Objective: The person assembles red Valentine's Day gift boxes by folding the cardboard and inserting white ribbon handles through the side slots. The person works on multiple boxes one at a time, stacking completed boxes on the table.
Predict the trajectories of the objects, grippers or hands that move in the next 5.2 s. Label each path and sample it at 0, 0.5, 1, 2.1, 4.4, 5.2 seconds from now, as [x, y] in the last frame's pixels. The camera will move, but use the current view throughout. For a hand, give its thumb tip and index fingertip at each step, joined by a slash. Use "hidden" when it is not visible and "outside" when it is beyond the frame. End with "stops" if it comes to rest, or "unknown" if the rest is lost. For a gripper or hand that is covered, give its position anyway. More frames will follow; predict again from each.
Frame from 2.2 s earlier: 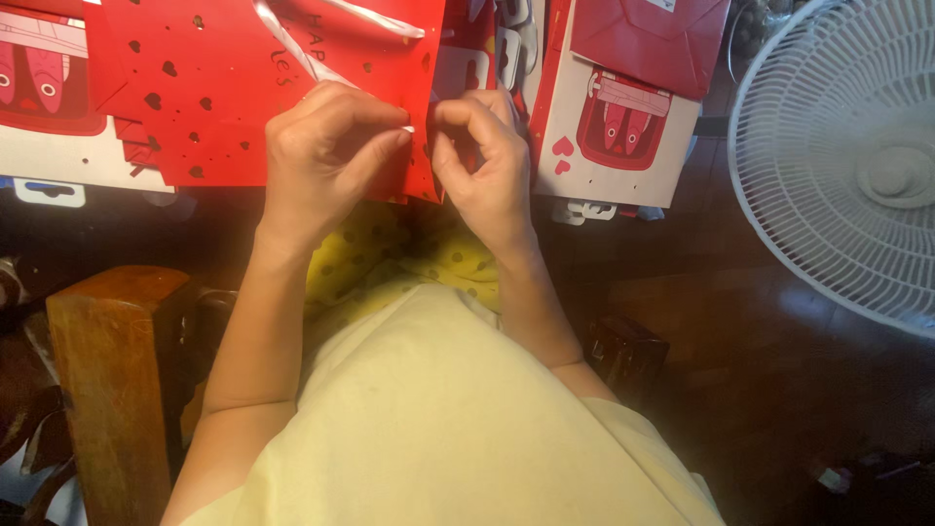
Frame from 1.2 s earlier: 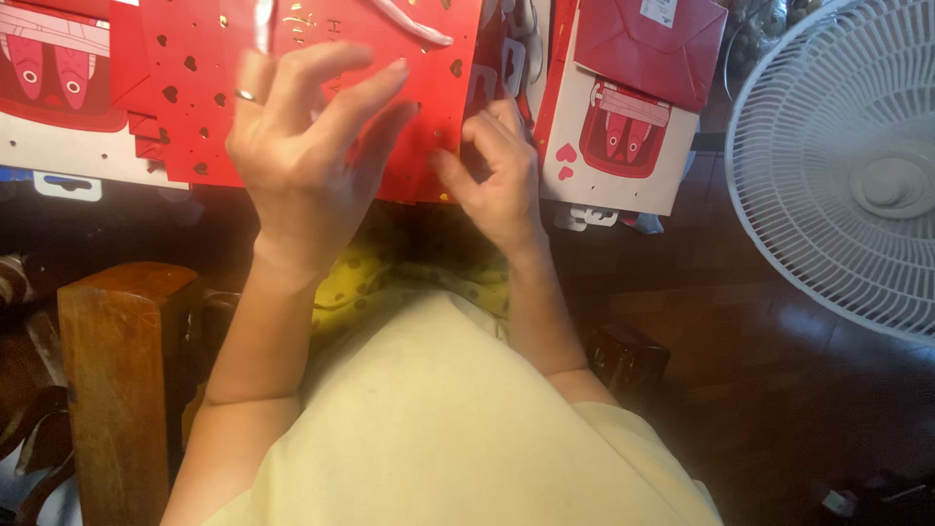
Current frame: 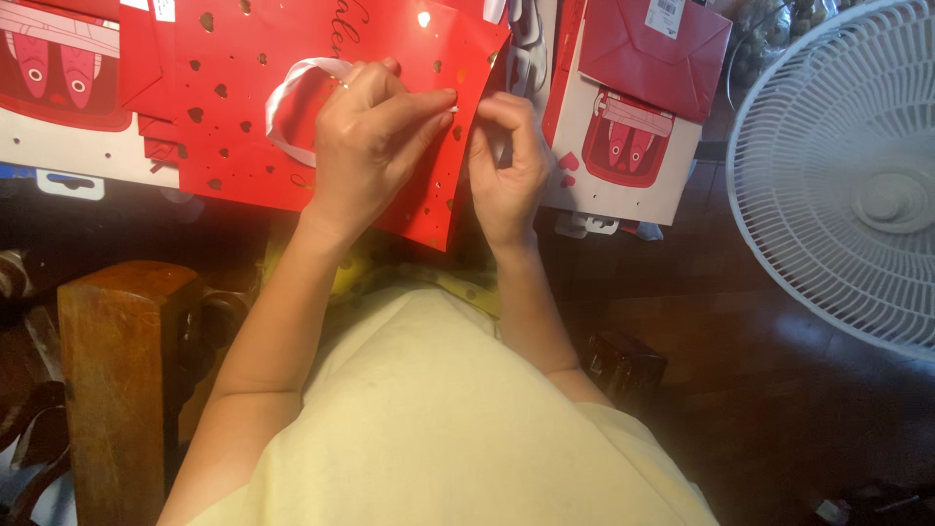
red Valentine's gift bag with gold hearts: [330, 102] [332, 101] [332, 96] [330, 99] [302, 95] [319, 86]
left hand: [446, 116]/[447, 94] [447, 113]/[447, 95] [441, 113]/[447, 93] [455, 114]/[450, 85] [271, 146]/[214, 56] [240, 313]/[237, 300]
right hand: [469, 121]/[479, 108] [480, 120]/[482, 107] [474, 113]/[488, 104] [477, 116]/[473, 104] [281, 71]/outside [566, 93]/[551, 77]

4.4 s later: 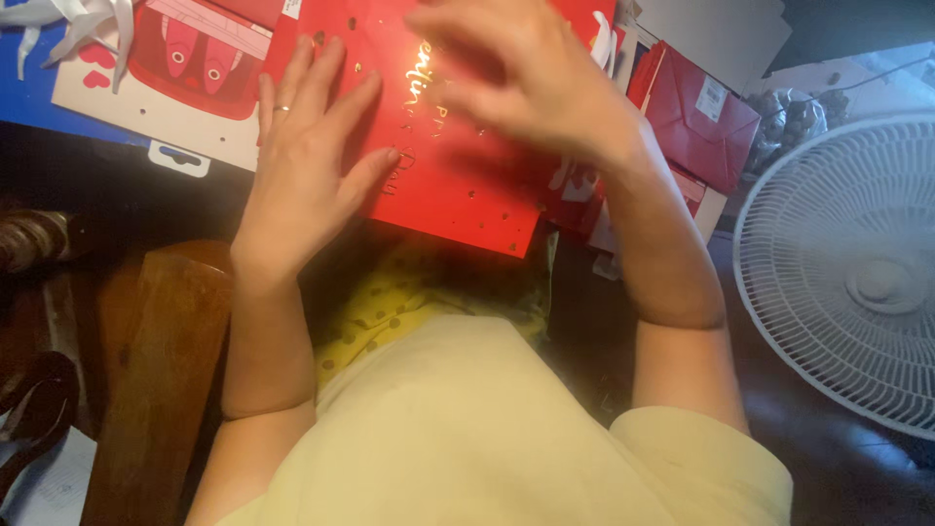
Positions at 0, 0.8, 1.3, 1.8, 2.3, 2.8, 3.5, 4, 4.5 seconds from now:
red Valentine's gift bag with gold hearts: [431, 117] [490, 115] [473, 95] [475, 98] [496, 96] [472, 102] [464, 102] [472, 99] [474, 97]
white ribbon handle: hidden hidden [583, 142] [658, 191] [606, 211] [504, 176] stops
left hand: [391, 155]/[369, 72] [489, 280]/[514, 266] [562, 155]/[548, 138] [613, 230]/[598, 228] [564, 187]/[570, 179] [441, 119]/[435, 106] [466, 120]/[449, 76] [460, 103]/[461, 77] [457, 99]/[458, 94]
right hand: [436, 95]/[423, 22] [675, 152]/[665, 138] [616, 123]/[645, 73] [553, 148]/[566, 97] [603, 148]/[616, 116] [490, 86]/[496, 76] [487, 81]/[492, 85] [495, 79]/[490, 77] [476, 75]/[487, 85]

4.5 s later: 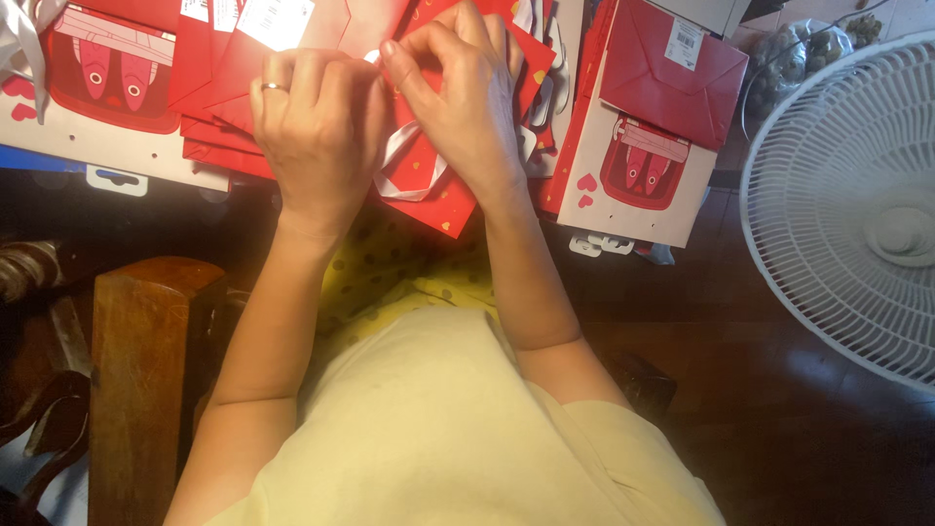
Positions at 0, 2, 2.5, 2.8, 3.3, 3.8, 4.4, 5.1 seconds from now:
white ribbon handle: [406, 168] [406, 168] [489, 169] [473, 159] [456, 150] [457, 145] [467, 141] [380, 136]
right hand: [383, 55]/[402, 65] [515, 59]/[501, 21] [584, 136]/[573, 118] [559, 127]/[562, 90] [489, 101]/[491, 58] [487, 91]/[494, 78] [503, 97]/[512, 87] [503, 98]/[512, 94]

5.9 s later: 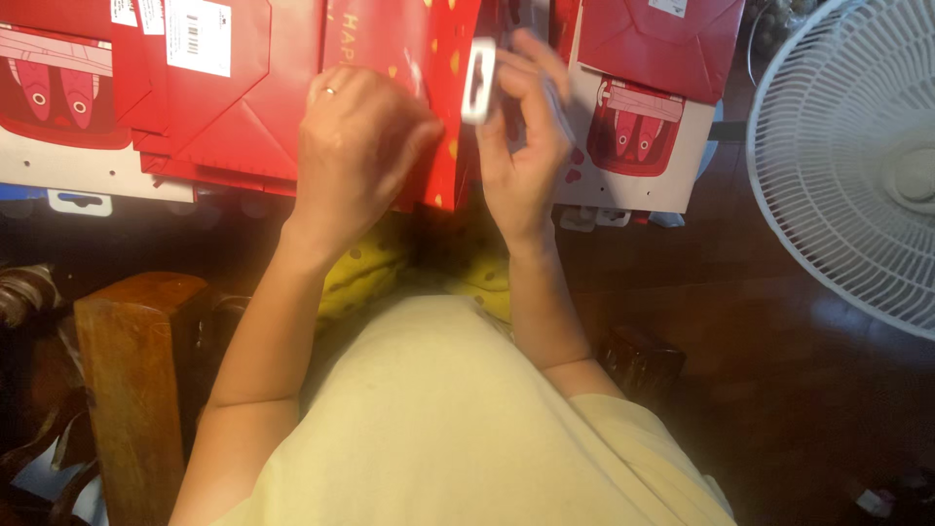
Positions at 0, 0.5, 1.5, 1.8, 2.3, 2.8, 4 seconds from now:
red Valentine's gift bag with gold hearts: [314, 73] [319, 68] [326, 70] [319, 70] [283, 67] [286, 62] [433, 40]
white ribbon handle: [415, 73] [425, 68] [422, 66] [377, 51] hidden hidden hidden
left hand: [436, 122]/[419, 114] [424, 112]/[405, 108] [409, 119]/[426, 99] [357, 107]/[348, 93] unknown
right hand: [478, 100]/[485, 76] [449, 132]/[460, 103] [461, 128]/[469, 110] [509, 109]/[519, 81] [483, 105]/[489, 77] [487, 108]/[491, 76] [387, 30]/outside

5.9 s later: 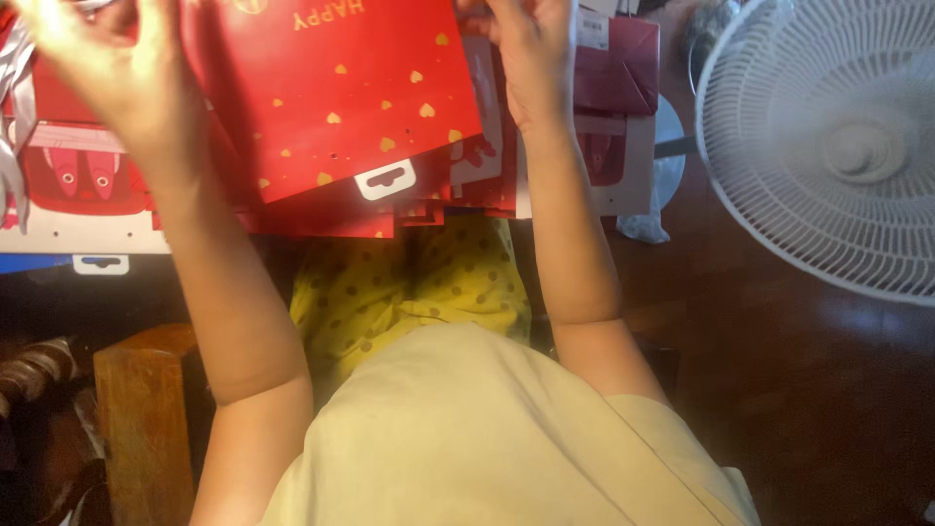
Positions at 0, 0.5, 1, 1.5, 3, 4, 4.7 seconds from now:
red Valentine's gift bag with gold hearts: [343, 66] [353, 102] [359, 111] [367, 95] [577, 110] stops
red Valentine's gift bag with gold hearts: hidden hidden hidden [211, 110] [307, 85] [339, 97] [337, 110]
white ribbon handle: hidden hidden hidden hidden [425, 38] [347, 62] [348, 59]
right hand: outside outside [453, 36]/outside [470, 73]/[472, 30] [443, 106]/[449, 66] [471, 142]/[483, 94] [447, 138]/[450, 123]

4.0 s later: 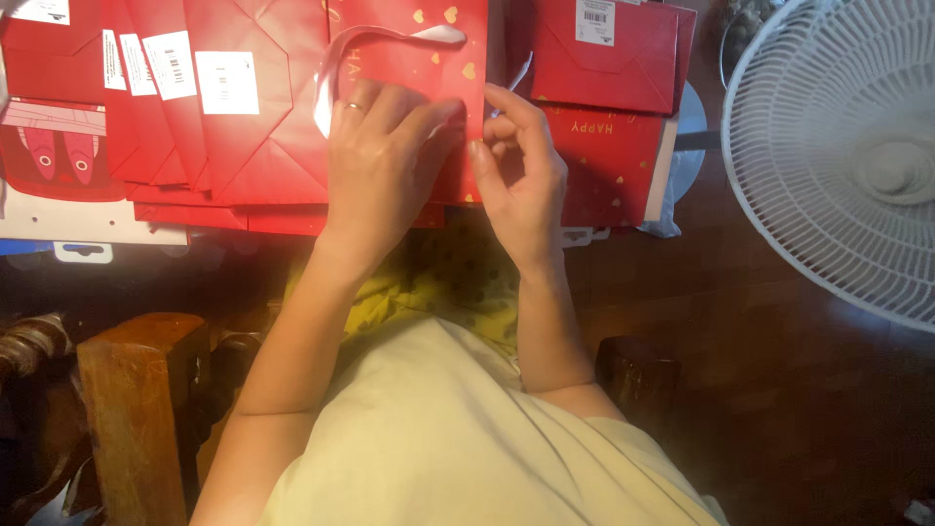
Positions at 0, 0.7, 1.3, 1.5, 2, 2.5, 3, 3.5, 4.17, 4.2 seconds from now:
red Valentine's gift bag with gold hearts: [329, 95] [327, 108] [322, 108] [322, 109] [337, 109] stops
white ribbon handle: [339, 56] [340, 50] [337, 51] [339, 54] [374, 44] [290, 47] stops
left hand: [447, 128]/[452, 106] [423, 136]/[425, 123] [403, 141]/[403, 133] [402, 143]/[404, 137] [401, 136]/[406, 111] [454, 79]/[459, 64] [459, 82]/[459, 67] [454, 85]/[462, 59] [460, 76]/[458, 55] [460, 76]/[457, 55]
right hand: [476, 145]/[492, 94] [449, 142]/[452, 128] [433, 155]/[436, 148] [434, 154]/[441, 148] [460, 153]/[462, 147] [493, 107]/[499, 81] [489, 92]/[503, 70] [487, 90]/[490, 74] [491, 94]/[494, 86] [491, 94]/[494, 86]

